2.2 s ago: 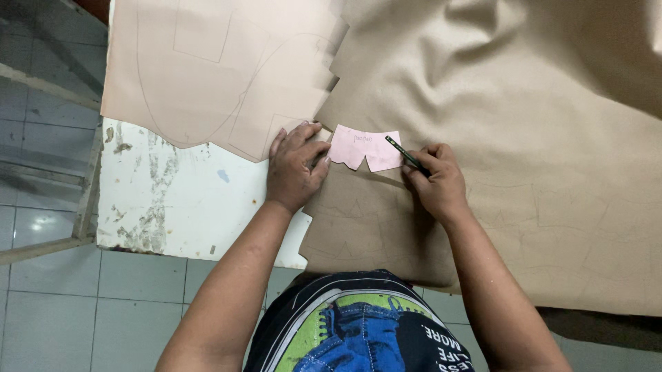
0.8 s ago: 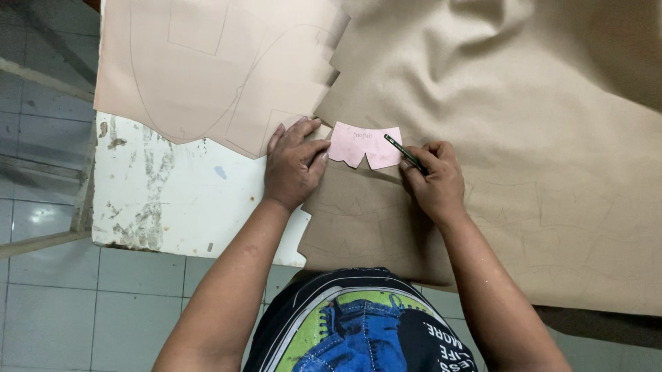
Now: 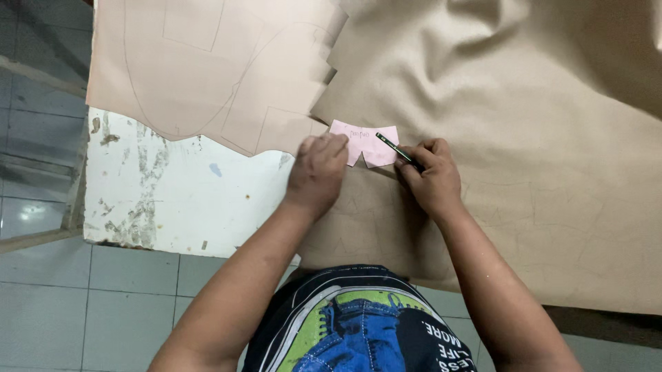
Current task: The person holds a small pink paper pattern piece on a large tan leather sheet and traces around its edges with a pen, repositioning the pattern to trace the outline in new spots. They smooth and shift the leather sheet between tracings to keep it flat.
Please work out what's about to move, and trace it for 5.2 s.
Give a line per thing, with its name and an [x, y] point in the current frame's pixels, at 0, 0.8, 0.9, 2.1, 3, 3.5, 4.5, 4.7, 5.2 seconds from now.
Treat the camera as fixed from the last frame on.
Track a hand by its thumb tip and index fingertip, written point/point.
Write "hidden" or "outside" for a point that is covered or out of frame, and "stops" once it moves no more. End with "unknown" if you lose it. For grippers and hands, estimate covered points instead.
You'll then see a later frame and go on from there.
pink paper pattern piece: [363, 143] [338, 141] [338, 149] [365, 141] [383, 146] [383, 143] [384, 143] [370, 146] [429, 180]
dark green pen: [398, 150] [352, 130] [346, 127] [429, 116] [400, 179] [386, 172] [372, 172] [427, 177] [490, 167]
left hand: [338, 159]/[348, 151] [382, 196]/[376, 160] [383, 197]/[375, 162] [382, 180]/[384, 156] [383, 121]/[364, 142] [383, 112]/[369, 148] [374, 129]/[369, 134] [353, 164]/[352, 123] [402, 199]/[409, 186]
right hand: [399, 165]/[402, 150] [337, 141]/[338, 139] [329, 140]/[333, 141] [406, 121]/[410, 119] [379, 179]/[381, 171] [368, 171]/[369, 164] [351, 174]/[350, 166] [410, 192]/[400, 182] [457, 185]/[463, 176]

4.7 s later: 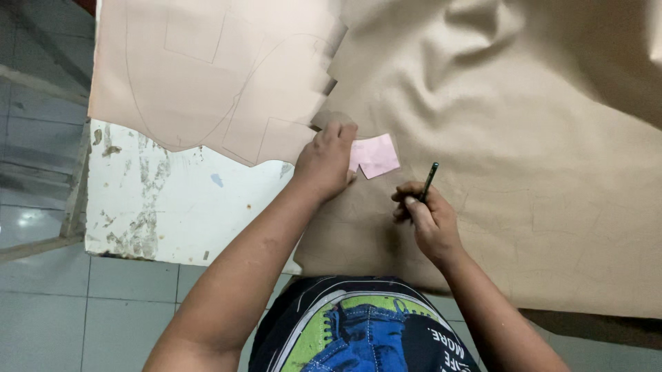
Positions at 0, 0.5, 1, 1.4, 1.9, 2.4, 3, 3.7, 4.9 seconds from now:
pink paper pattern piece: [370, 154] [429, 187] [425, 158] [421, 159] [420, 161] [419, 160] [424, 154] [397, 155] [422, 159]
dark green pen: [427, 184] [489, 174] [478, 133] [467, 134] [462, 138] [455, 139] [411, 145] [417, 121] [470, 130]
left hand: [353, 171]/[352, 131] [403, 206]/[409, 193] [378, 162]/[388, 134] [385, 167]/[385, 137] [376, 163]/[386, 137] [385, 169]/[392, 154] [422, 209]/[421, 180] [425, 196]/[425, 176] [424, 196]/[435, 169]
right hand: [410, 199]/[400, 190] [456, 192]/[463, 182] [456, 156]/[467, 152] [448, 158]/[461, 159] [447, 160]/[460, 158] [445, 160]/[463, 156] [397, 159]/[399, 162] [397, 131]/[401, 133] [446, 137]/[448, 137]

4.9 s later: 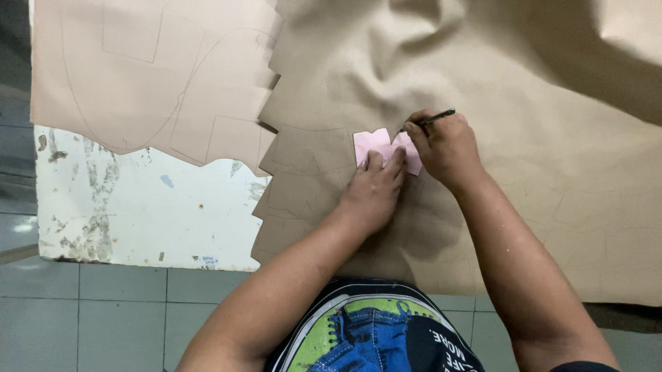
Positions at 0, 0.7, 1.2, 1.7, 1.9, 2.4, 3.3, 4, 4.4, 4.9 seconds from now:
pink paper pattern piece: [389, 150] [388, 150] [407, 147] [411, 148] [411, 148] [403, 147] [466, 146] [445, 153] stops
dark green pen: [430, 119] [464, 142] [449, 191] [426, 183] [402, 186] [399, 187] [524, 150] [491, 140] [493, 145] [489, 150]
left hand: [392, 187]/[403, 159] [392, 182]/[403, 155] [411, 147]/[397, 154] [405, 136]/[394, 144] [403, 137]/[397, 148] [393, 144]/[390, 146] [417, 174]/[422, 145] [411, 169]/[411, 151] [405, 169]/[407, 155] [403, 166]/[405, 149]
right hand: [407, 127]/[409, 127] [437, 139]/[442, 136] [428, 183]/[432, 178] [403, 177]/[407, 173] [382, 182]/[379, 173] [374, 186]/[373, 178] [489, 179]/[495, 171] [480, 162]/[483, 162] [475, 165]/[478, 161] [475, 171]/[478, 155]

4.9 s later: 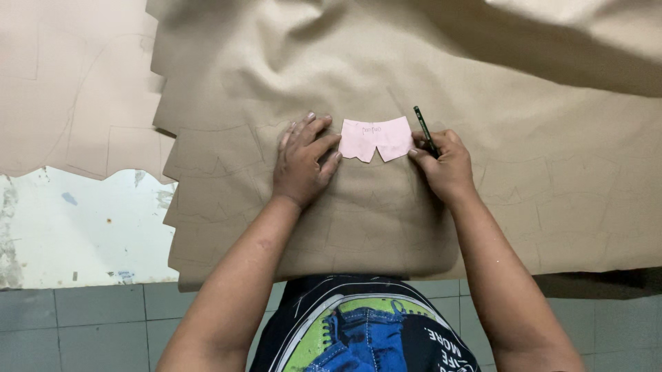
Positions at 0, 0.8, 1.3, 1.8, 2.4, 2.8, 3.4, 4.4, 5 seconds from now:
pink paper pattern piece: [375, 138] [374, 138] [373, 136] [347, 137] [352, 139] [353, 137] [375, 133] [398, 139] [399, 136]
dark green pen: [425, 130] [423, 133] [412, 132] [366, 119] [353, 90] [370, 97] [436, 101] [420, 168] [405, 172]
left hand: [337, 156]/[337, 139] [336, 155]/[338, 140] [368, 163]/[369, 159] [382, 183]/[382, 160] [387, 177]/[388, 158] [393, 172]/[392, 152] [387, 170]/[394, 146] [393, 119]/[378, 138] [393, 109]/[380, 141]
right hand: [413, 153]/[416, 137] [411, 151]/[413, 136] [410, 151]/[413, 138] [350, 139]/[352, 137] [338, 108]/[347, 110] [348, 107]/[352, 108] [412, 108]/[415, 106] [396, 168]/[396, 164] [381, 170]/[381, 164]

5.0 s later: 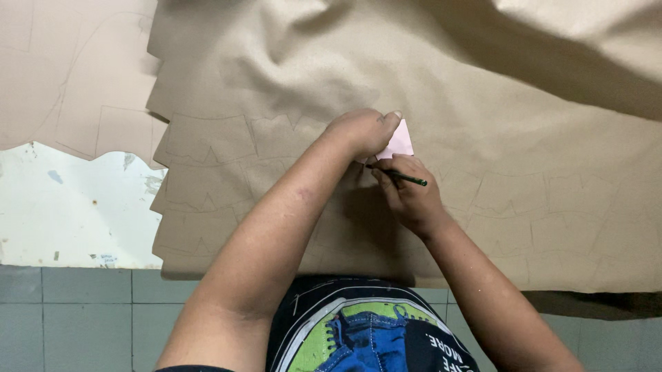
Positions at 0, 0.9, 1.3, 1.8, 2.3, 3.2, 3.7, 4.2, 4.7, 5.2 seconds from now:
pink paper pattern piece: [398, 139] [394, 135] [378, 138] [393, 165] [519, 190] [441, 137] [431, 141] stops
dark green pen: [400, 177] [403, 153] [397, 122] [408, 160] [557, 208] [483, 108] [493, 108] [486, 107] [469, 111] [467, 110]
left hand: [395, 112]/[379, 144] [381, 116]/[383, 137] [337, 229]/[345, 203] [325, 224]/[325, 190] [319, 211]/[304, 186] [403, 170]/[389, 125] [383, 146]/[391, 123] [394, 152]/[389, 124] [385, 148]/[392, 127] [395, 163]/[390, 125]
right hand: [376, 173]/[377, 167] [374, 161]/[373, 158] [391, 159]/[409, 121] [397, 187]/[412, 175] [527, 218]/[529, 212] [470, 131]/[484, 103] [466, 134]/[472, 133] stops

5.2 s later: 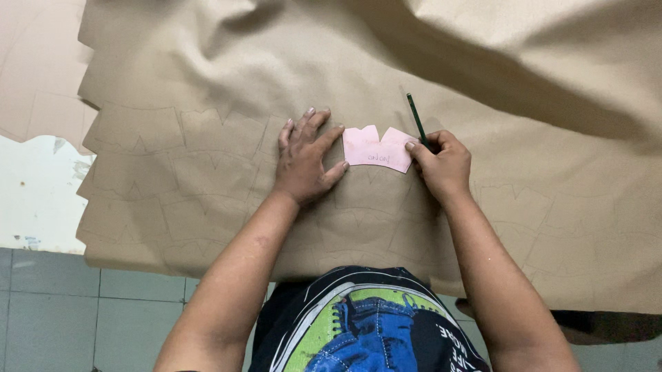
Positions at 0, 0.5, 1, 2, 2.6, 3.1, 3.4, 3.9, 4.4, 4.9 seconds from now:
pink paper pattern piece: [379, 149] [378, 149] [380, 146] [356, 145] [370, 143] [377, 146] [378, 147] [381, 148] [398, 144] [401, 151]
dark green pen: [417, 119] [414, 121] [420, 110] [360, 108] [394, 118] [411, 119] [417, 120] [446, 132] [449, 171] [424, 176]
left hand: [344, 167]/[340, 129] [344, 166]/[340, 128] [382, 178]/[382, 154] [385, 183]/[389, 156] [384, 186]/[388, 162] [383, 187]/[391, 159] [382, 186]/[391, 158] [379, 185]/[394, 154] [399, 159]/[394, 162] [401, 131]/[393, 145]
right hand: [411, 143]/[418, 144] [410, 144]/[415, 145] [416, 130]/[423, 125] [345, 121]/[350, 121] [372, 125]/[376, 122] [389, 122]/[391, 123] [397, 128]/[399, 128] [422, 133]/[426, 130] [427, 167]/[431, 165] [402, 172]/[406, 169]

